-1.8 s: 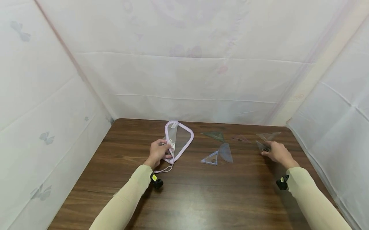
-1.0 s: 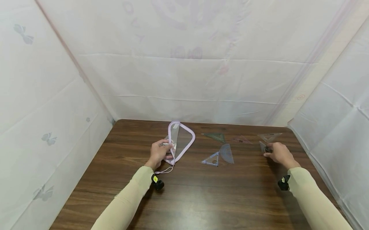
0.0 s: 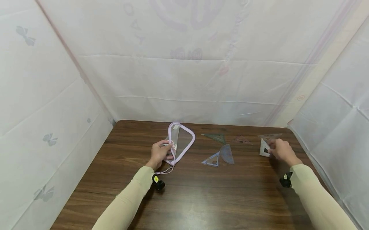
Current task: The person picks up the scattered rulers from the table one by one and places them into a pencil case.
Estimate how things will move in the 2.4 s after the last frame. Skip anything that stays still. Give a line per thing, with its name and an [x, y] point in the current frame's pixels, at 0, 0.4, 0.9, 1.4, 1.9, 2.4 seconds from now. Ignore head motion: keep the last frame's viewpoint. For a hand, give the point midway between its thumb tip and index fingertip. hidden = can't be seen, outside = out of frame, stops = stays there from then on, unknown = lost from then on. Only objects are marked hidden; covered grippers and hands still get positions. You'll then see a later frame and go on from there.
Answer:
clear gray triangle ruler: [265, 149] [266, 147] [263, 144] [258, 141] [250, 137] [238, 131]
right hand: [265, 149] [266, 147] [264, 140] [258, 137] [250, 132] [239, 128]

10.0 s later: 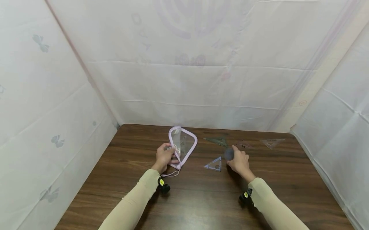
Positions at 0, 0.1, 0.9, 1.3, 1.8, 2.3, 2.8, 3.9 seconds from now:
translucent blue protractor: [229, 155] [228, 154] [229, 153] [229, 153] [229, 153] [231, 154] [232, 154] [231, 138]
right hand: [226, 154] [227, 154] [227, 152] [226, 153] [226, 154] [230, 153] [232, 152] [231, 136]

